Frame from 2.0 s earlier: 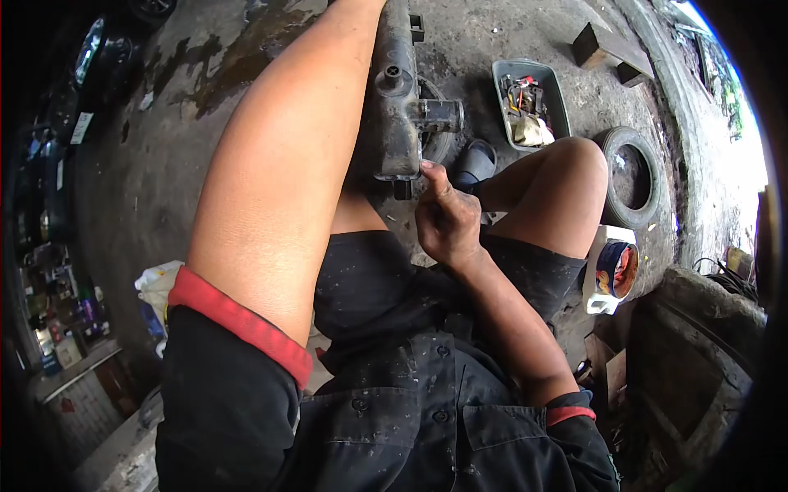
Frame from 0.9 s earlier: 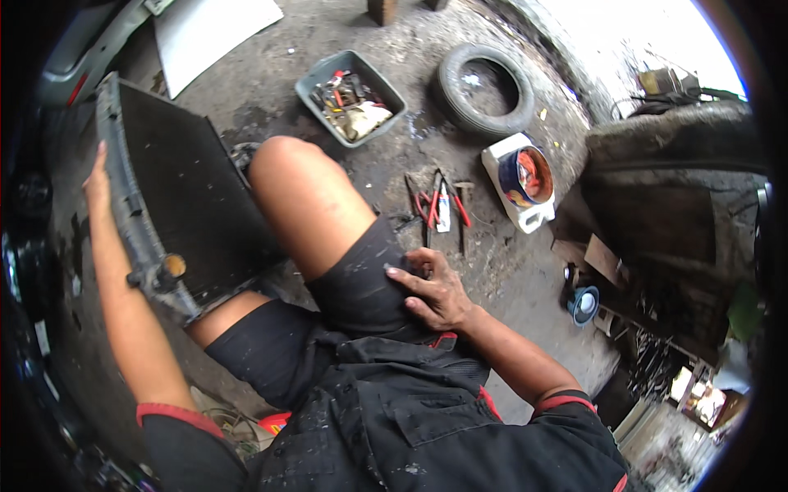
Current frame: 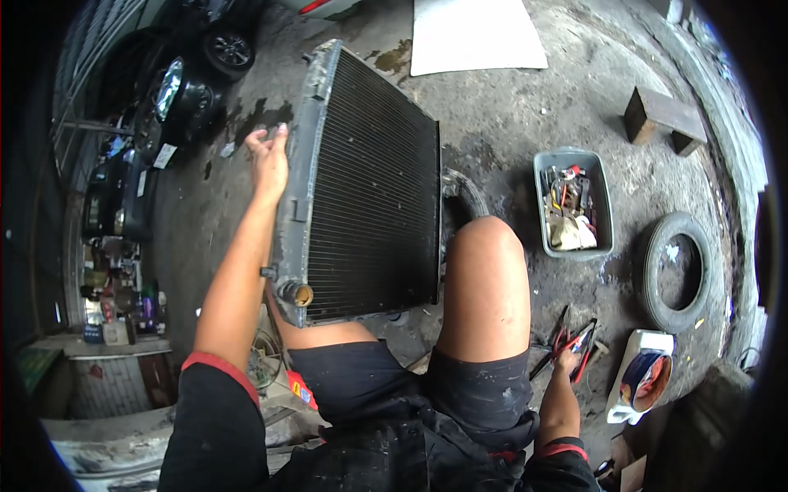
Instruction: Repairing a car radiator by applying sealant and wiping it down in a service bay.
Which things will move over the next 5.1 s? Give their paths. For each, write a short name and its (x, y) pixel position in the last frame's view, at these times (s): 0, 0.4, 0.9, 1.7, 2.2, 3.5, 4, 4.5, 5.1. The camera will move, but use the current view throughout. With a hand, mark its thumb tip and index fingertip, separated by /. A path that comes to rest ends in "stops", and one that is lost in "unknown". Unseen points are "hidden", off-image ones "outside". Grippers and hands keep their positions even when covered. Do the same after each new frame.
black car radiator: (363, 197) (392, 192) (380, 189) (383, 182) stops
sealant tube with orange and blue bands: (575, 346) (583, 347) (527, 367) (388, 435) (418, 427) (449, 338) (516, 288) (493, 337) (493, 337)
white nozzle cap: (585, 333) (591, 333) (548, 347) (318, 443) (371, 419) (312, 408) (294, 380) (313, 414) (359, 406)
left hand: (284, 127)/(262, 133) (335, 109)/(308, 89) (342, 158)/(329, 136) (341, 418)/(376, 418) (395, 421)/(411, 410) (386, 398)/(371, 369) (359, 368)/(360, 346) (374, 406)/(385, 377) (249, 422)/(207, 288)
right hand: (570, 338)/(570, 350) (578, 345)/(580, 342) (511, 399)/(497, 354) (414, 425)/(379, 424) (419, 437)/(398, 408) (434, 349)/(465, 317) (501, 304)/(537, 271) (418, 375)/(436, 335) (401, 381)/(410, 337)

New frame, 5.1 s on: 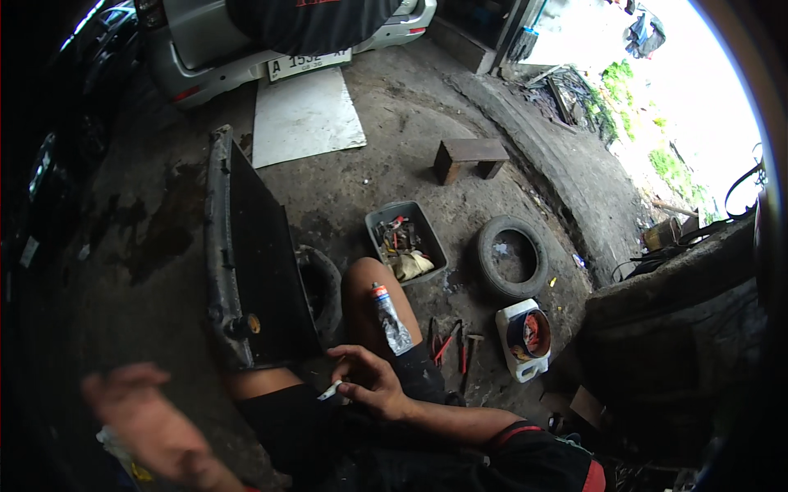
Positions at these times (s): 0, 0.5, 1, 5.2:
white nozzle cap: (330, 391) (318, 388) (314, 385) (311, 388)
left hand: (255, 447)/(157, 341) (189, 402)/(123, 250) (127, 402)/(92, 214) unknown
right hand: (339, 389)/(328, 352) (323, 386)/(317, 356) (323, 383)/(316, 351) (319, 385)/(312, 350)

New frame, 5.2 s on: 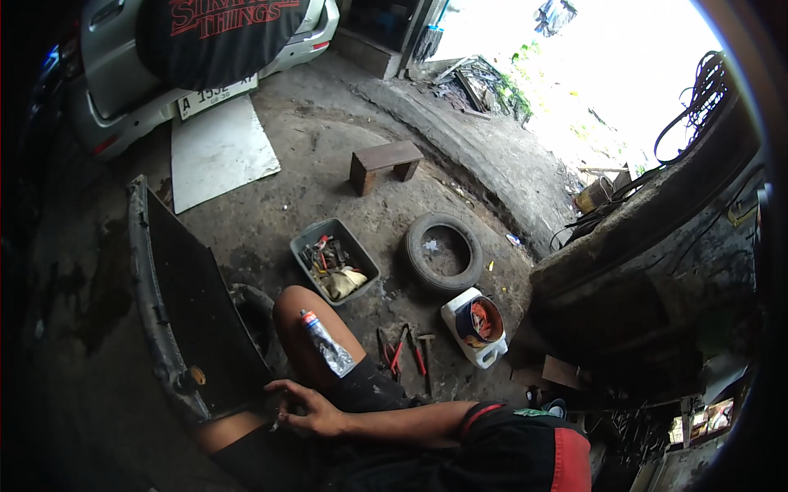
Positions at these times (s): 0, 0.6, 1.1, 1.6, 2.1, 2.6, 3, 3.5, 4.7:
sealant tube with orange and blue bands: (327, 344) (327, 344) (327, 344) (327, 344) (327, 344) (327, 344) (327, 344) (321, 341) (180, 379)
white nozzle cap: (276, 424) (275, 423) (276, 391) (212, 406) (228, 383) (236, 377) (257, 367) hidden hidden
right hand: (283, 419)/(267, 386) (285, 420)/(267, 385) (286, 392)/(281, 340) (235, 406)/(223, 377) (245, 396)/(240, 383) (252, 391)/(250, 379) (271, 373)/(269, 354) (331, 342)/(343, 317) (197, 389)/(162, 324)

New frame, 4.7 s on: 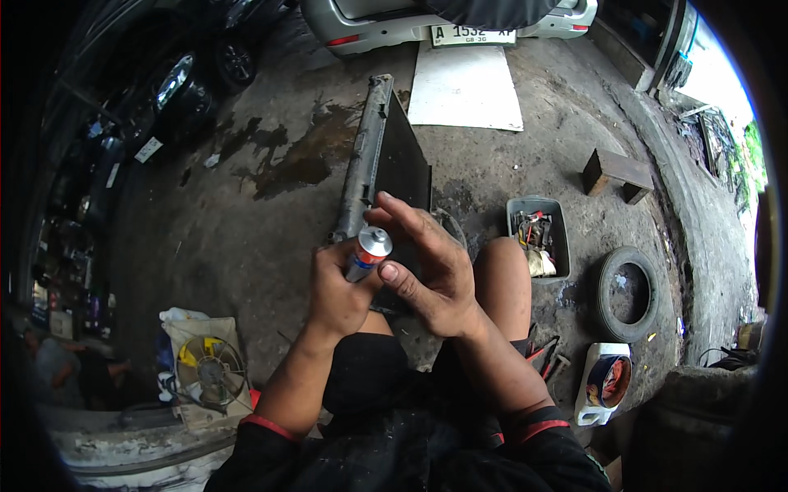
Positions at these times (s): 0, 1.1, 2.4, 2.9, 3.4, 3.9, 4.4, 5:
sealant tube with orange and blue bands: (368, 253) (350, 248) (332, 226) (347, 227) (351, 228) (349, 233) (339, 234) (345, 230)
left hand: (390, 259)/(384, 254) (372, 264)/(370, 266) (339, 224)/(350, 236) (361, 229)/(366, 238) (366, 230)/(368, 239) (364, 237)/(366, 242) (356, 240)/(359, 246) (364, 238)/(363, 243)
right hand: (381, 271)/(387, 198) (384, 279)/(385, 231) (398, 168)/(389, 130) (397, 172)/(394, 130) (410, 173)/(410, 123) (397, 177)/(396, 125) (393, 172)/(383, 130) (391, 169)/(379, 147)

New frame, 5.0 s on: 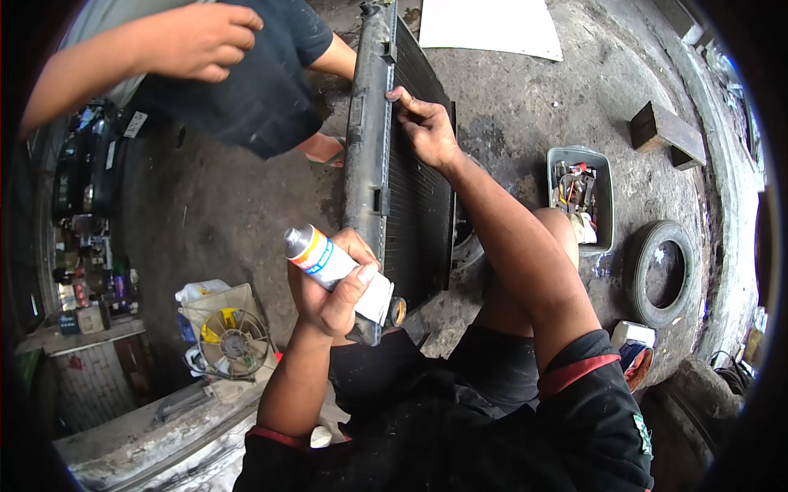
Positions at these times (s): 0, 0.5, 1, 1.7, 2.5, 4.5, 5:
sealant tube with orange and blue bands: (339, 272) (330, 270) (302, 263) (298, 272) (314, 266) (300, 237) (297, 223)
left hand: (367, 273)/(369, 269) (359, 263)/(360, 265) (309, 251)/(321, 251) (295, 261)/(321, 244) (324, 260)/(345, 244) (313, 216)/(311, 224) (319, 209)/(311, 214)
right hand: (405, 123)/(384, 97) (399, 169)/(377, 151) (390, 196)/(363, 179) (388, 275)/(373, 208) (422, 260)/(409, 208) (352, 322)/(296, 218) (388, 300)/(330, 245)

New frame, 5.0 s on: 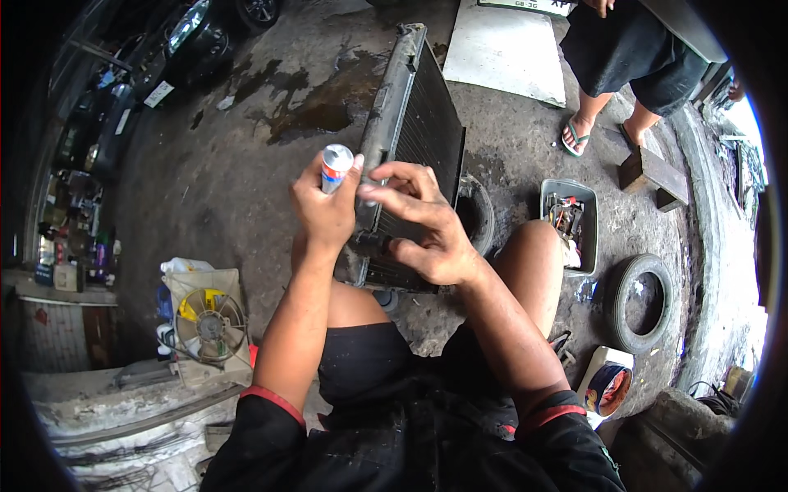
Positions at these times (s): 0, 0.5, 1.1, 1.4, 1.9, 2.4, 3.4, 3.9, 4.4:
sealant tube with orange and blue bands: (334, 172) (324, 167) (333, 165) (338, 165) (336, 164) (350, 167) stops
left hand: (357, 163)/(348, 167) (350, 157)/(340, 165) (360, 157)/(350, 168) (365, 160)/(355, 169) (358, 157)/(350, 169) (370, 161)/(362, 169) (369, 158)/(361, 162) (371, 159)/(364, 164) (376, 161)/(369, 163)
right hand: (405, 249)/(371, 180) (396, 242)/(388, 178) (398, 243)/(387, 184) (396, 251)/(382, 209) (406, 273)/(393, 220) (385, 290)/(396, 218) (400, 274)/(404, 206) (401, 280)/(390, 228) (425, 226)/(410, 184)

